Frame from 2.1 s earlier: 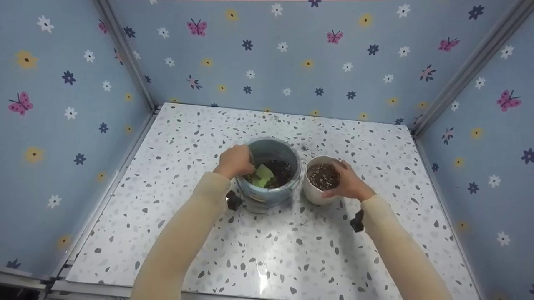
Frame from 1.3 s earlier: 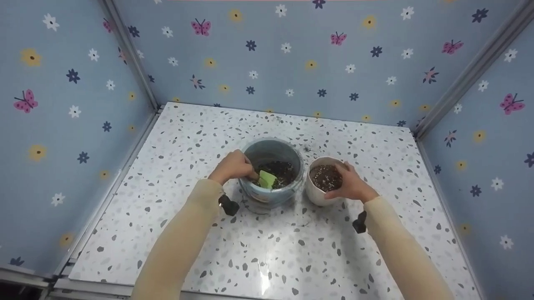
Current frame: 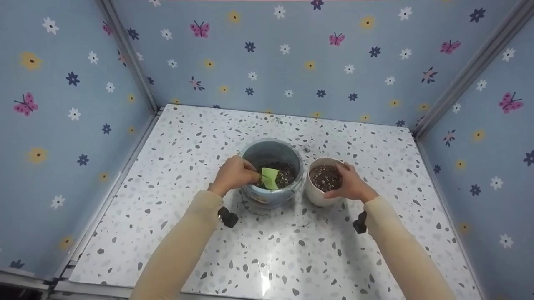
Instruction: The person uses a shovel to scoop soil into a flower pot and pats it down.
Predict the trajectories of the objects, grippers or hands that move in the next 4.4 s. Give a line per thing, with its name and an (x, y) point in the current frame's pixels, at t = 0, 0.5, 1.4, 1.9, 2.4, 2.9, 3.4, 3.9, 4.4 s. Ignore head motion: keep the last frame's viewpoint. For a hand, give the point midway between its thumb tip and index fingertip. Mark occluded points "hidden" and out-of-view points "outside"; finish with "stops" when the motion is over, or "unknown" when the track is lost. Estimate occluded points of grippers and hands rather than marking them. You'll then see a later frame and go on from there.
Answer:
small green shovel with wooden handle: (268, 178) (267, 171) (274, 152) (300, 156) (307, 159) (307, 162) (309, 163) (311, 164) (316, 166)
left hand: (251, 172) (250, 168) (257, 150) (283, 153) (289, 156) (290, 158) (294, 158) (295, 158) (301, 159)

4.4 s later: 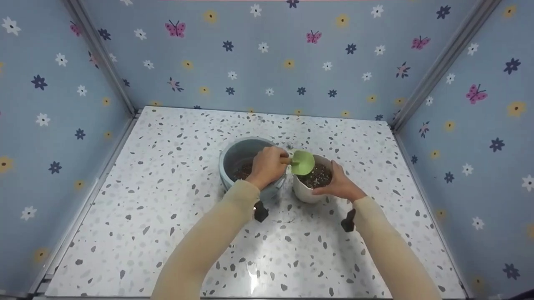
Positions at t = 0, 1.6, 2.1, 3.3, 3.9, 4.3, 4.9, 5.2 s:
small green shovel with wooden handle: (298, 162) (257, 146) (244, 150) (245, 161) (245, 165) (243, 169) (241, 172) (242, 173)
left hand: (283, 156) (238, 143) (226, 146) (230, 156) (231, 159) (233, 159) (229, 162) (230, 162)

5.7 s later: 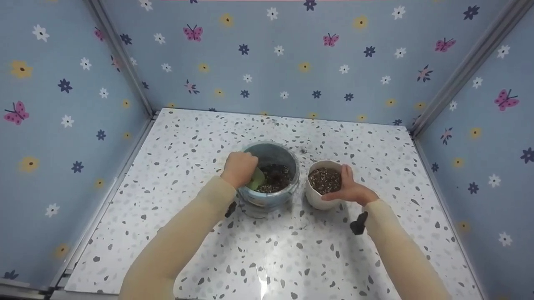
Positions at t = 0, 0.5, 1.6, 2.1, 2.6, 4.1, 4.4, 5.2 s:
small green shovel with wooden handle: (256, 178) (258, 179) (262, 181) (262, 182) (263, 181) (264, 172) (265, 167) (298, 164)
left hand: (243, 164) (244, 169) (247, 175) (244, 175) (245, 177) (244, 168) (246, 163) (278, 160)

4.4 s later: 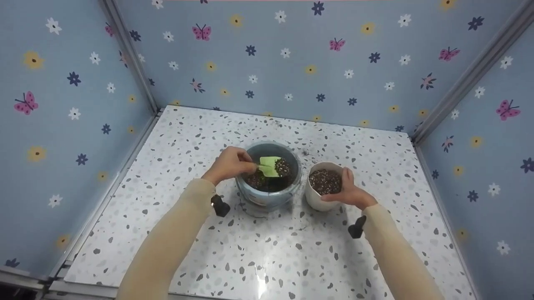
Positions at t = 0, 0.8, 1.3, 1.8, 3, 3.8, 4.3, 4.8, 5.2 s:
small green shovel with wooden handle: (268, 167) (300, 165) (305, 165) (308, 163) (309, 159) (262, 154) (260, 160) (262, 166) (259, 175)
left hand: (249, 162) (281, 160) (287, 160) (289, 157) (288, 155) (245, 149) (245, 155) (249, 161) (249, 165)

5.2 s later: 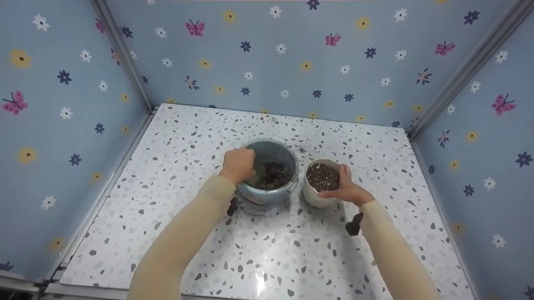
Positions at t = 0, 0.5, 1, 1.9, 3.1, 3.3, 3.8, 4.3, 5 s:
small green shovel with wooden handle: (256, 172) (259, 179) (259, 182) (265, 180) (264, 172) (264, 170) (269, 160) (294, 161) (309, 166)
left hand: (245, 163) (248, 165) (244, 171) (250, 171) (247, 166) (247, 164) (251, 154) (276, 154) (294, 159)

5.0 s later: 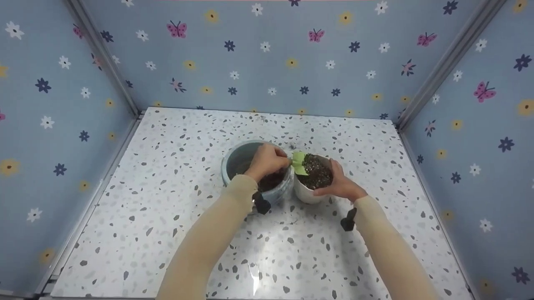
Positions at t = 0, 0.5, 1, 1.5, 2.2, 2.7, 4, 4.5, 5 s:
small green shovel with wooden handle: (298, 163) (299, 161) (299, 161) (287, 157) (257, 151) (259, 160) (252, 181) (256, 181) (256, 176)
left hand: (283, 157) (282, 156) (282, 155) (268, 152) (239, 145) (245, 153) (236, 173) (240, 173) (239, 169)

